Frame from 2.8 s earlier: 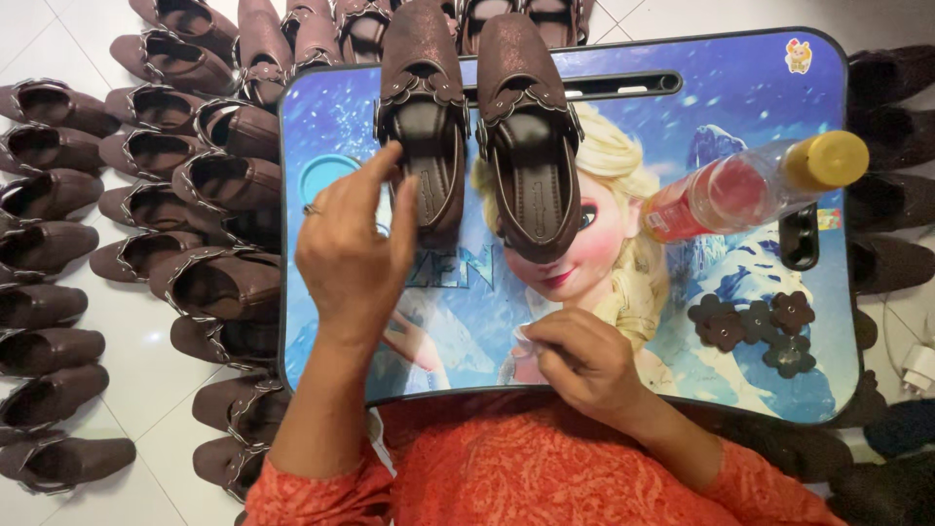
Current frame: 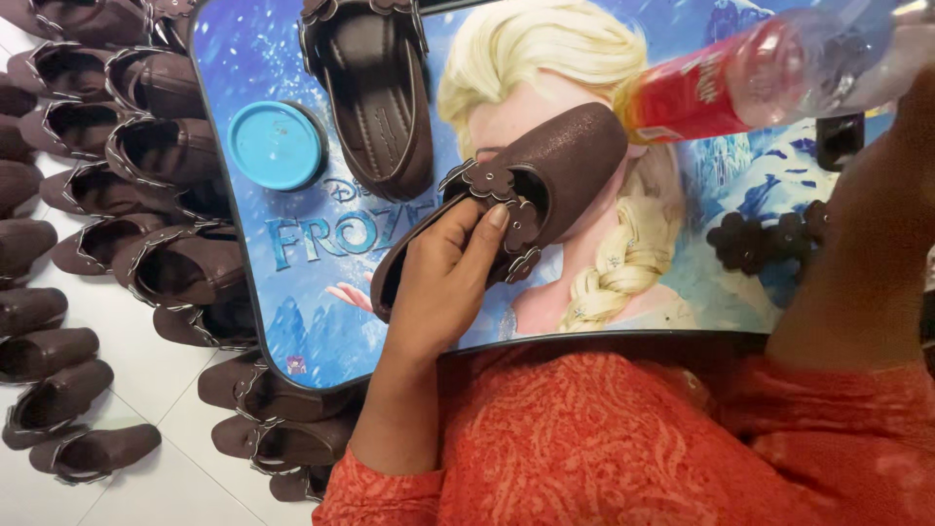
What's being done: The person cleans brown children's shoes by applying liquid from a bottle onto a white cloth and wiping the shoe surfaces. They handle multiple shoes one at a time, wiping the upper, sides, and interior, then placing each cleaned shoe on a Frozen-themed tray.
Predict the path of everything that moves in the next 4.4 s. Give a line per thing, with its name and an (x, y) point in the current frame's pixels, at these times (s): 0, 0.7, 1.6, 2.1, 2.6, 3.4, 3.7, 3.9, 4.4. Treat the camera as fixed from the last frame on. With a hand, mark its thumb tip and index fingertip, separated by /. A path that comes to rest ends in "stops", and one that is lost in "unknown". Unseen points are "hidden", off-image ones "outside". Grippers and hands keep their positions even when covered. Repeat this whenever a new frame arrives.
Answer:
plastic bottle with red label and yellow cap: (767, 76) (750, 52) (726, 69) stops
small white cloth: hidden hidden (518, 216) (521, 224) (563, 253) (578, 255) (571, 250) (512, 267) (433, 314)
left hand: (498, 212)/(508, 232) (500, 205)/(508, 222) (492, 198)/(500, 225) (490, 197)/(505, 209) (490, 195)/(503, 216) (487, 232)/(484, 230) (440, 338)/(343, 264) (452, 309)/(381, 244) (458, 317)/(390, 249)
right hand: (828, 20)/outside (880, 36)/(887, 4) (520, 249)/(519, 224) (535, 252)/(528, 230) (578, 267)/(571, 224) (541, 310)/(530, 291) (576, 271)/(576, 256) (508, 295)/(501, 281) (450, 323)/(427, 318)

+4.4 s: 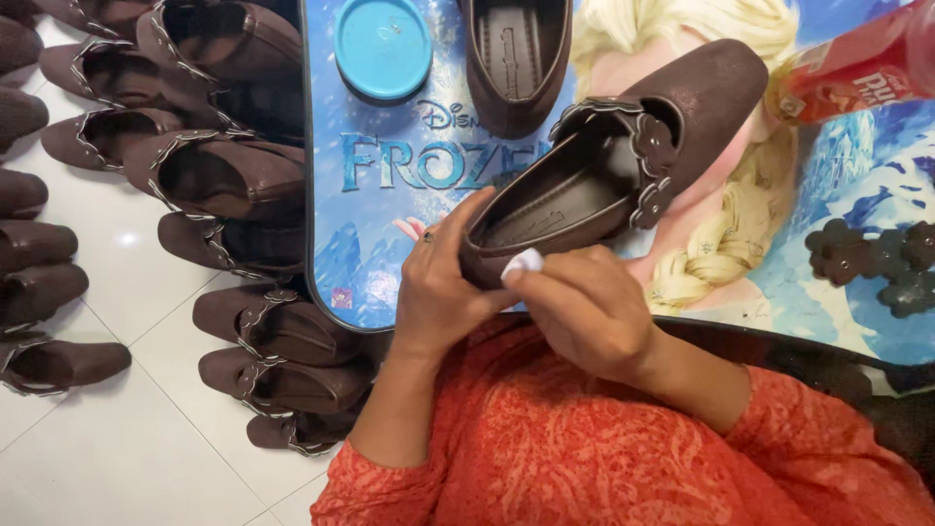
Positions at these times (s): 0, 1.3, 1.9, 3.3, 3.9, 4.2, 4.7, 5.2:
brown shoe with flower strap: (614, 164) (589, 162) (630, 259) (576, 161) stops
small white cloth: (523, 264) (716, 169) (766, 187) (688, 258) (717, 278) (753, 278) (707, 296) (713, 301)
left hand: (530, 277)/(481, 188) (531, 266)/(463, 182) (527, 310)/(551, 337) (663, 271)/(663, 246) (662, 253)/(679, 229) (683, 274)/(730, 253) (723, 274)/(738, 202) (783, 249)/(829, 174)
right hand: (534, 279)/(523, 267) (748, 148)/(755, 143) (769, 204)/(778, 197) (737, 288)/(740, 244) (777, 282)/(767, 286) (792, 308)/(823, 264) (693, 320)/(687, 295) (692, 308)/(708, 286)

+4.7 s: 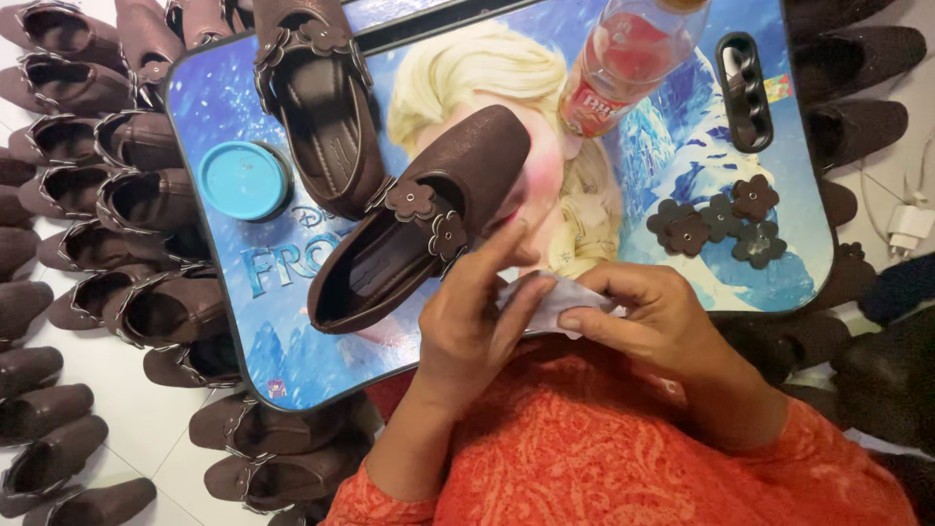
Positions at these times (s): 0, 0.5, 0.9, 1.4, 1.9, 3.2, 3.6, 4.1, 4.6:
brown shoe with flower strap: (421, 219) (421, 219) (421, 219) (421, 219) (421, 219) (421, 219) (422, 221) (461, 248) (461, 245)
plastic bottle with red label and yellow cap: (628, 61) (628, 61) (628, 61) (628, 61) (628, 61) (673, 44) (760, 16) (705, 21) (655, 39)
small white cloth: (555, 302) (569, 304) (606, 305) (587, 273) (602, 269) outside (831, 26) outside outside
left hand: (545, 282)/(510, 227) (563, 252)/(539, 193) (569, 229)/(559, 177) (531, 214)/(520, 188) (565, 272)/(556, 252) (341, 275)/(308, 246) (279, 299)/(319, 244) (368, 273)/(405, 263) (421, 214)/(411, 200)
right hand: (571, 323)/(563, 302) (556, 315)/(559, 292) (568, 323)/(568, 306) (611, 273)/(606, 259) (583, 274)/(588, 242) outside outside outside (733, 16)/outside

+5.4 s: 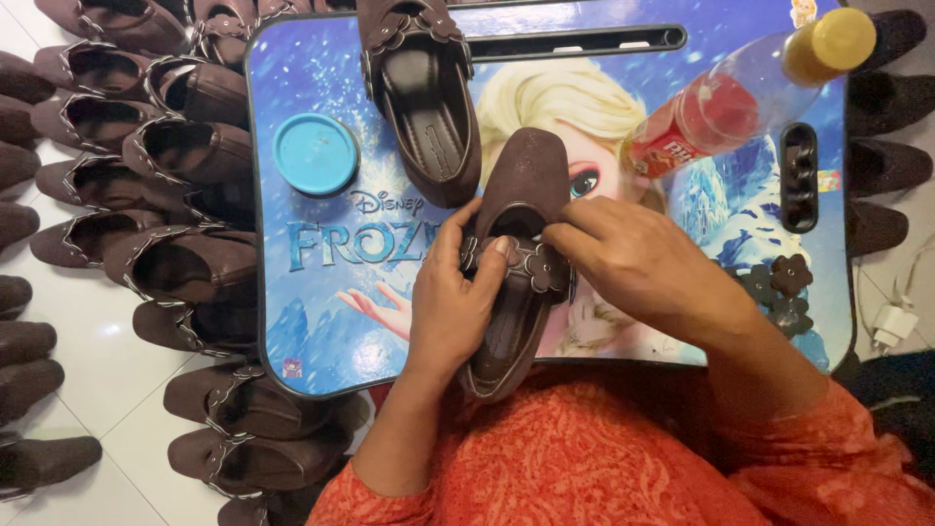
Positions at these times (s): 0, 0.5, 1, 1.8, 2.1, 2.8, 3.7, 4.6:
brown shoe with flower strap: (516, 263) (516, 261) (515, 261) (537, 258) (556, 281) (531, 253) (569, 326) (528, 298)
small white cloth: (544, 238) (564, 206) (535, 248) (584, 380) (622, 403) (582, 411) (655, 256) (596, 267)
left hand: (500, 243)/(477, 204) (480, 232)/(475, 202) (476, 226)/(473, 203) (475, 245)/(483, 222) (480, 239)/(544, 229) (484, 233)/(518, 205) (530, 362)/(549, 268) (510, 251)/(561, 257)
right hand: (580, 250)/(553, 224) (575, 233)/(566, 216) (563, 251)/(553, 235) (597, 369)/(592, 363) (635, 386)/(632, 384) (599, 420)/(603, 408) (689, 256)/(692, 244) (602, 287)/(600, 275)

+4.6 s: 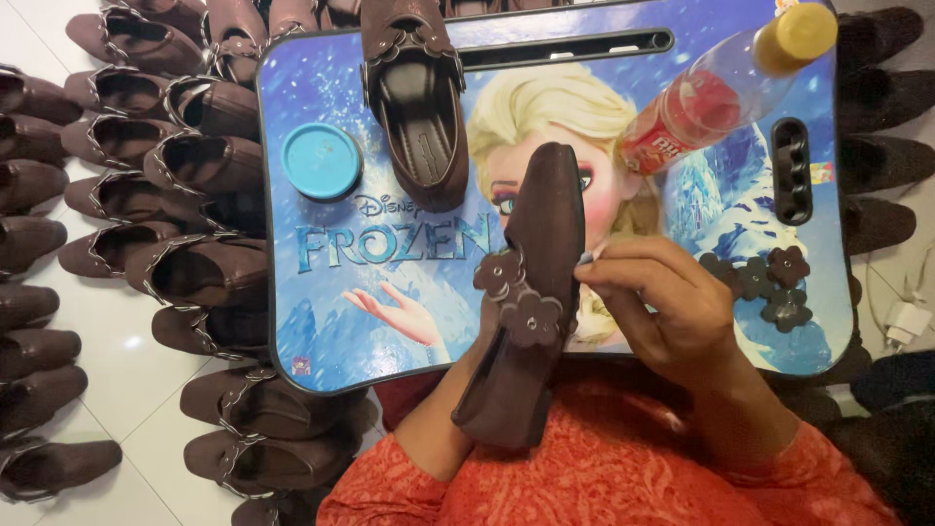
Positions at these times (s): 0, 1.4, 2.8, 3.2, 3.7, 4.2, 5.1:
brown shoe with flower strap: (529, 297) (542, 223) (543, 205) (528, 64) (508, 80) (510, 79) (469, 349)
brown shoe with flower strap: (413, 91) (413, 91) (413, 91) (413, 91) (399, 43) (406, 54) (433, 260)
small white cloth: (587, 260) (585, 328) (614, 349) (585, 309) (563, 299) (560, 297) (608, 241)
left hand: (511, 251)/(560, 256) (506, 304)/(444, 228) (531, 254)/(499, 198) (532, 112)/(463, 75) (460, 89)/(422, 116) (485, 88)/(454, 103) (428, 326)/(441, 283)
right hand: (594, 280)/(592, 267) (595, 327)/(581, 308) (613, 342)/(627, 352) (595, 315)/(597, 316) (575, 312)/(578, 299) (573, 310)/(577, 298) (610, 250)/(617, 226)

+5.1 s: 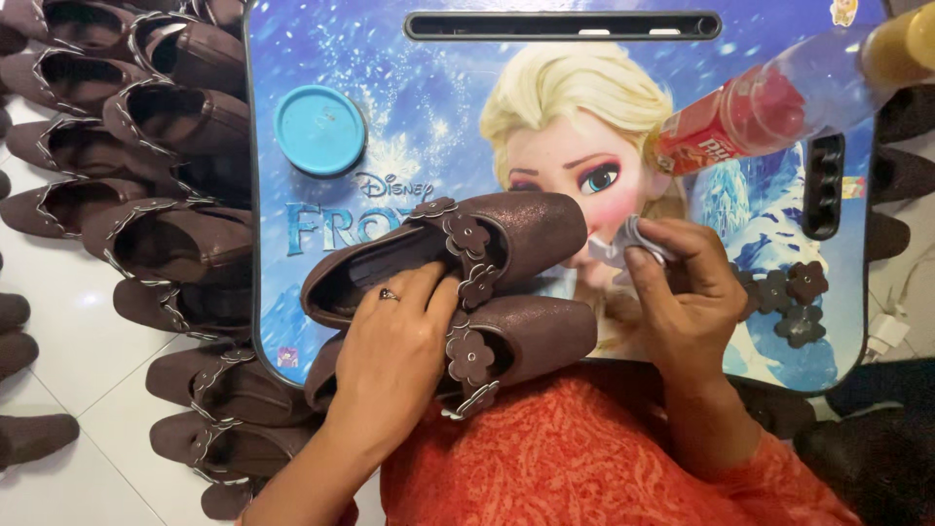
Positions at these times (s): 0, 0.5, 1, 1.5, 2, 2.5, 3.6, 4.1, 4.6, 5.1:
brown shoe with flower strap: (479, 354) (485, 364) (479, 356) (485, 393) outside outside (77, 324) stops
brown shoe with flower strap: (446, 256) (445, 278) (439, 260) (418, 294) outside outside (43, 370) stops
small white cloth: (631, 244) (615, 230) (623, 231) (648, 226) (596, 233) (566, 272) hidden hidden (575, 220) (580, 237)
brown shoe with flower strap: (61, 209) (61, 209) (61, 209) (61, 209) (61, 209) (61, 209) (61, 209) (39, 213) outside (353, 87)
brown shoe with flower strap: (80, 149) (80, 149) (80, 149) (80, 149) (80, 149) (80, 149) (80, 149) (62, 146) outside (524, 127)
left hand: (433, 324)/(449, 279) (442, 338)/(454, 326) (451, 332)/(458, 303) (385, 364)/(390, 344) outside outside outside outside/(13, 124) outside (319, 295)/(303, 289)
right hand: (633, 255)/(643, 230) (615, 234)/(619, 216) (627, 237)/(632, 222) (627, 220)/(634, 209) (606, 225)/(603, 214) (453, 236)/(461, 220) (448, 228)/(413, 238) (468, 248)/(426, 265) (455, 273)/(466, 248) (586, 241)/(594, 226)

